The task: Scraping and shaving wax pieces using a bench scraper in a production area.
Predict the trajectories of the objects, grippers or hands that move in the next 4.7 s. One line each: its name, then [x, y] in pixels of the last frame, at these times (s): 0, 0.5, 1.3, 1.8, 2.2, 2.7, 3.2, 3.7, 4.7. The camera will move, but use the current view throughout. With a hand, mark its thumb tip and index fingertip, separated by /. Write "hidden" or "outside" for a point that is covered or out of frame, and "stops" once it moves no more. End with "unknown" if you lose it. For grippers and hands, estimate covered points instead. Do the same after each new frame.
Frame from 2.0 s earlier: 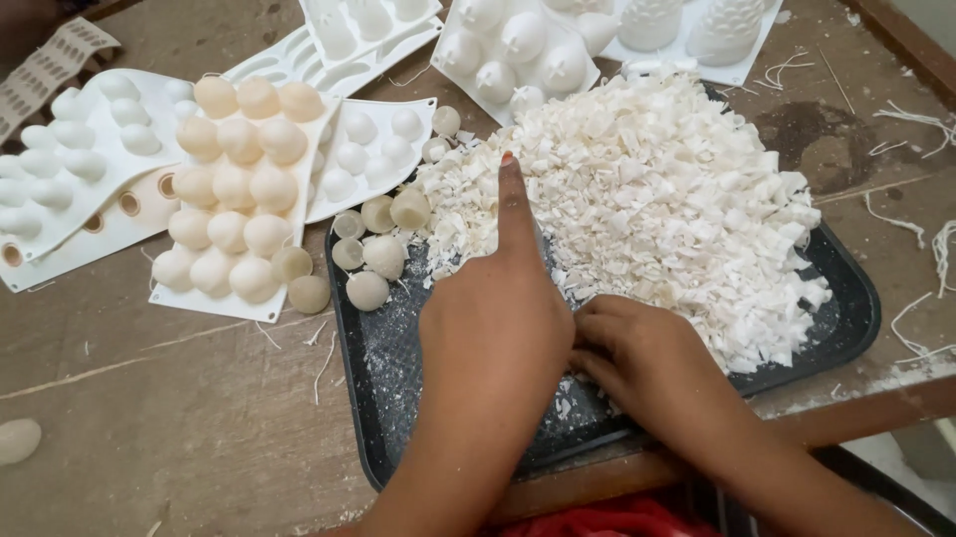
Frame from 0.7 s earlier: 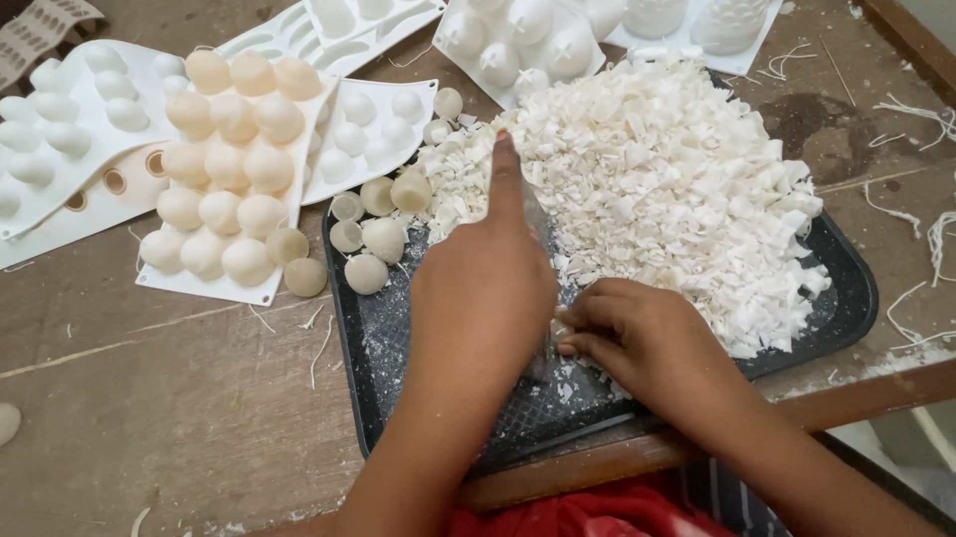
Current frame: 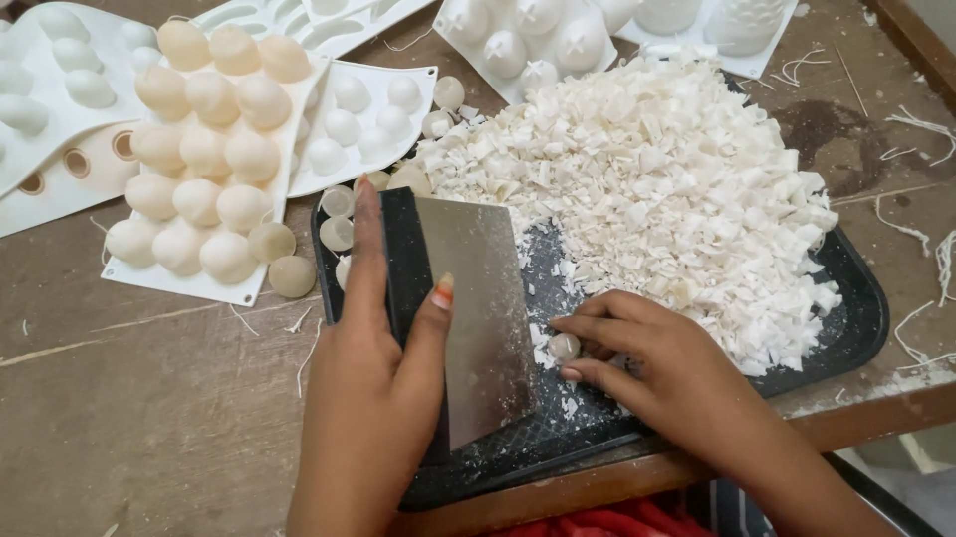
steel bench scraper with black handle: [463, 321] [498, 310] [521, 301] [540, 276] [525, 286] [485, 313] [503, 319] [500, 320] [528, 329]
left hand: [443, 277]/[352, 173] [487, 284]/[414, 172] [505, 274]/[440, 165] [535, 264]/[480, 150] [516, 263]/[472, 153] [467, 276]/[391, 173] [488, 286]/[419, 180] [488, 289]/[418, 187] [514, 305]/[452, 190]
right hand: [570, 369]/[551, 323] [570, 367]/[553, 329] [571, 360]/[562, 329] [571, 364]/[580, 342] [572, 362]/[578, 341] [572, 365]/[569, 341] stops

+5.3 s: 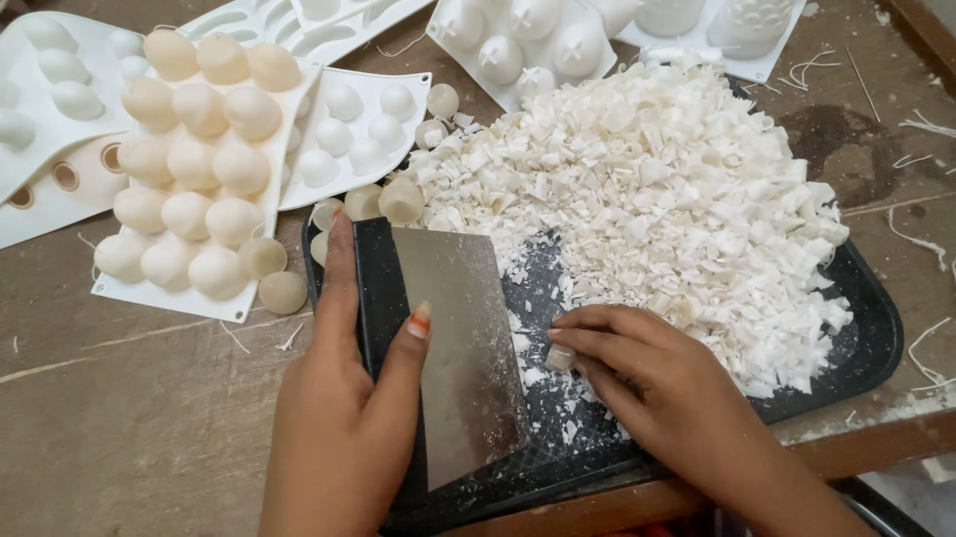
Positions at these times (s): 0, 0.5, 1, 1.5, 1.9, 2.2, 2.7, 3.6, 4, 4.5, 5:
steel bench scraper with black handle: [448, 355] [485, 346] [491, 345] [494, 344] [510, 345] [544, 274] [534, 313] [499, 344] [501, 346] [501, 346] [531, 328]
left hand: [419, 315]/[333, 215] [464, 312]/[387, 211] [468, 309]/[392, 205] [470, 313]/[394, 205] [490, 312]/[414, 192] [544, 325]/[480, 187] [524, 299]/[459, 180] [480, 311]/[402, 198] [477, 313]/[399, 208] [481, 314]/[403, 205] [516, 302]/[446, 176]
right hand: [578, 374]/[557, 337] [569, 378]/[558, 343] [572, 380]/[563, 351] [571, 382]/[564, 352] [570, 380]/[568, 355] [579, 383]/[571, 354] [575, 379]/[579, 358] [570, 395]/[567, 363] [571, 395]/[571, 365] [570, 396]/[574, 365] [574, 390]/[574, 358]

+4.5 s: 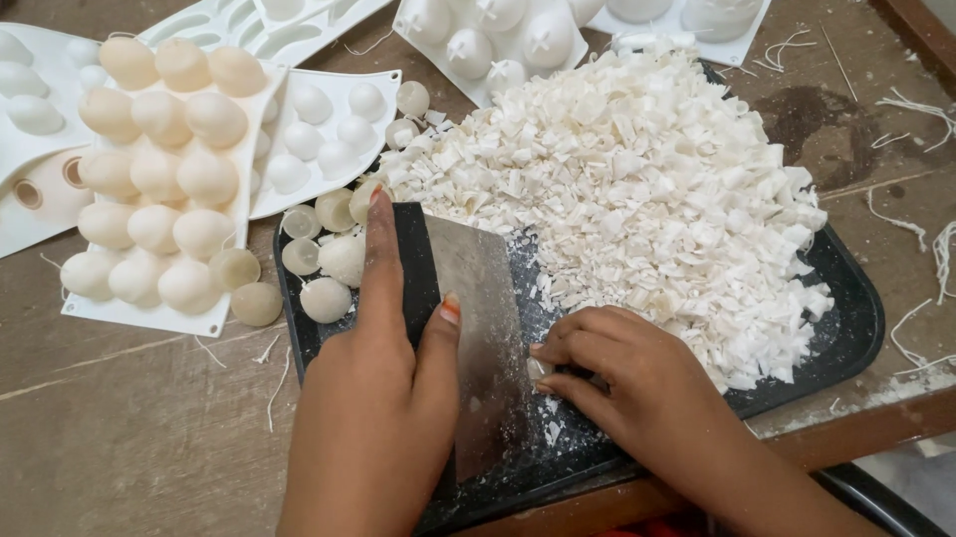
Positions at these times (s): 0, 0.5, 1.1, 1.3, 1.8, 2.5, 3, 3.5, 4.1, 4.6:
steel bench scraper with black handle: [471, 343] [499, 324] [475, 331] [422, 348] [451, 352] [472, 351] [473, 364] [471, 366] [478, 367] [497, 349]
left hand: [449, 312]/[365, 204] [483, 299]/[407, 174] [454, 300]/[382, 193] [395, 316]/[310, 220] [425, 324]/[337, 213] [451, 325]/[371, 203] [453, 336]/[381, 209] [453, 335]/[380, 215] [457, 333]/[392, 221] [483, 335]/[427, 207]

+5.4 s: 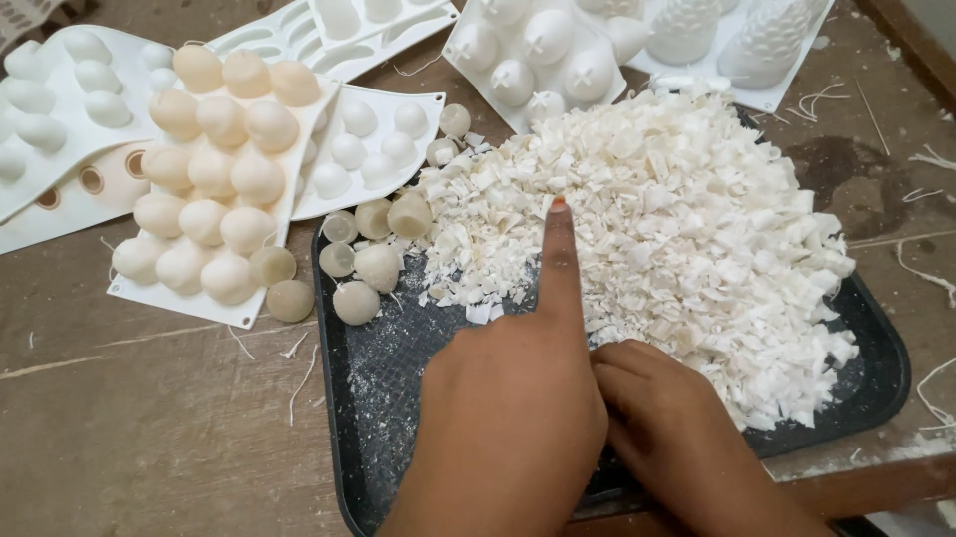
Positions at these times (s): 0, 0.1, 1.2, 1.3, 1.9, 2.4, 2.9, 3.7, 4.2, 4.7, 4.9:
steel bench scraper with black handle: [566, 302] [572, 293] [442, 385] [456, 383] [501, 367] [508, 370] [532, 362] [545, 310] [442, 371] [512, 386] [521, 383]
left hand: [566, 372]/[537, 213] [597, 384]/[574, 221] [416, 353]/[343, 248] [437, 348]/[364, 239] [489, 342]/[425, 232] [493, 350]/[427, 237] [523, 358]/[461, 237] [532, 334]/[495, 209] [417, 339]/[339, 225] [499, 365]/[437, 235] [507, 364]/[444, 227]
right hand: [595, 412]/[585, 387] [604, 390]/[590, 362] [572, 415]/[558, 366] [574, 410]/[562, 370] [569, 404]/[577, 372] [571, 404]/[577, 374] [576, 404]/[584, 381] [583, 408]/[590, 387] [577, 423]/[567, 379] [578, 419]/[575, 380] [577, 420]/[578, 383]

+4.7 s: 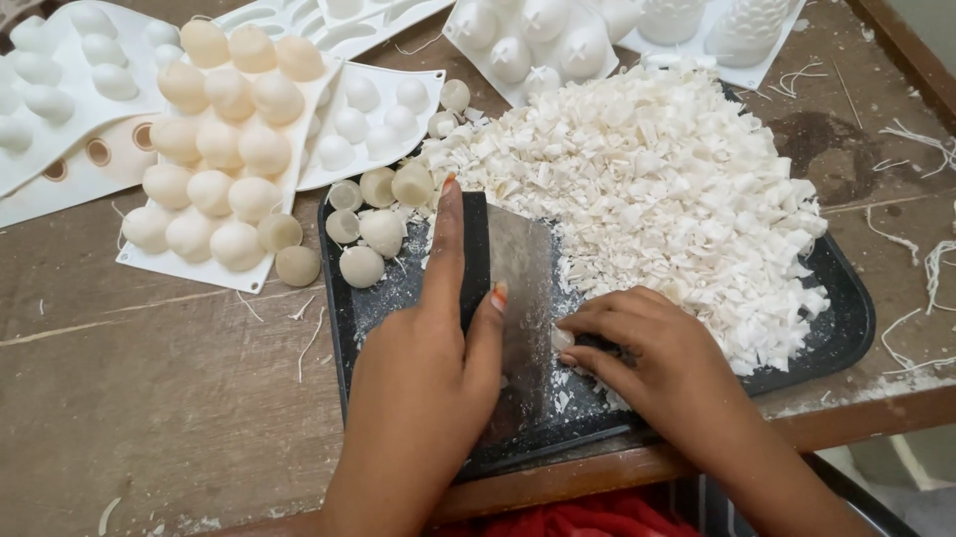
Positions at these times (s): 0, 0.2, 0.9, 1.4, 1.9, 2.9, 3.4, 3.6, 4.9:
steel bench scraper with black handle: [511, 316] [519, 311] [530, 296] [547, 249] [550, 217] [431, 320] [477, 317] [483, 319] [477, 297]
left hand: [499, 296]/[442, 178] [506, 294]/[449, 169] [525, 292]/[465, 167] [547, 293]/[494, 161] [572, 306]/[540, 140] [404, 295]/[327, 205] [461, 295]/[393, 185] [468, 293]/[408, 175] [457, 289]/[382, 199]
right hand: [569, 361]/[566, 326] [568, 361]/[568, 329] [567, 357]/[567, 329] [574, 353]/[573, 332] [589, 362]/[574, 331] [574, 368]/[562, 328] [576, 360]/[570, 338] [574, 357]/[564, 327] [586, 367]/[591, 357]

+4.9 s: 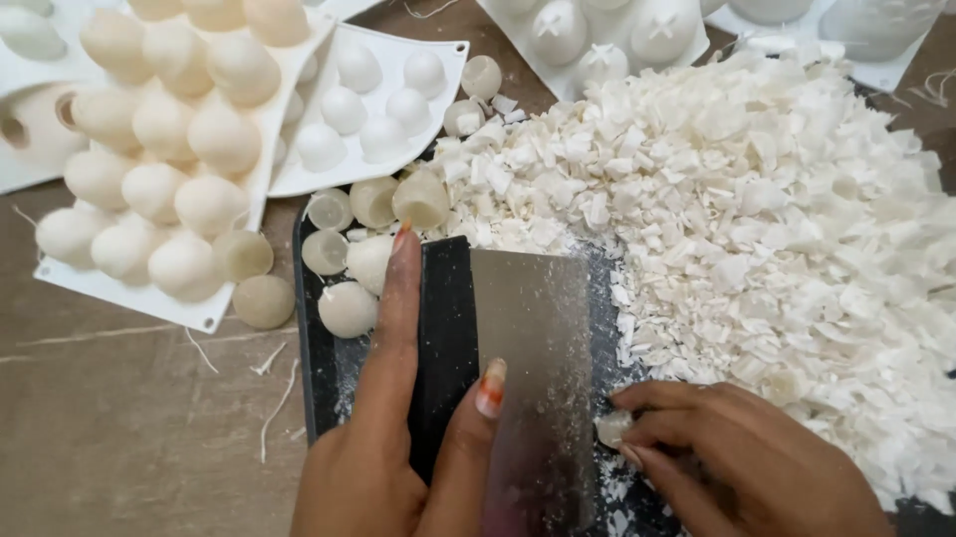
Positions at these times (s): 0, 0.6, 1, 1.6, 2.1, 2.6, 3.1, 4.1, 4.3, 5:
steel bench scraper with black handle: [511, 388] [522, 417] [525, 414] [532, 395] [516, 377] [519, 372] [520, 379] [531, 370] [538, 376] [598, 362]
small round wax piece: [612, 430] [619, 440] [630, 427] [630, 450] [614, 427] [611, 423] [612, 424] [613, 420] [613, 421] [602, 430]
left hand: [484, 373]/[392, 239] [486, 392]/[398, 254] [506, 378]/[403, 204] [512, 362]/[469, 191] [496, 339]/[444, 178] [502, 338]/[450, 184] [507, 340]/[454, 181] [515, 327]/[468, 174] [518, 336]/[470, 177] [588, 337]/[565, 164]
right hand: [632, 455]/[639, 441] [636, 468]/[645, 449] [649, 460]/[645, 417] [631, 479]/[641, 438] [630, 453]/[636, 416] [626, 450]/[635, 415] [623, 453]/[642, 417] [630, 447]/[634, 425] [631, 448]/[636, 429] [613, 451]/[633, 427]

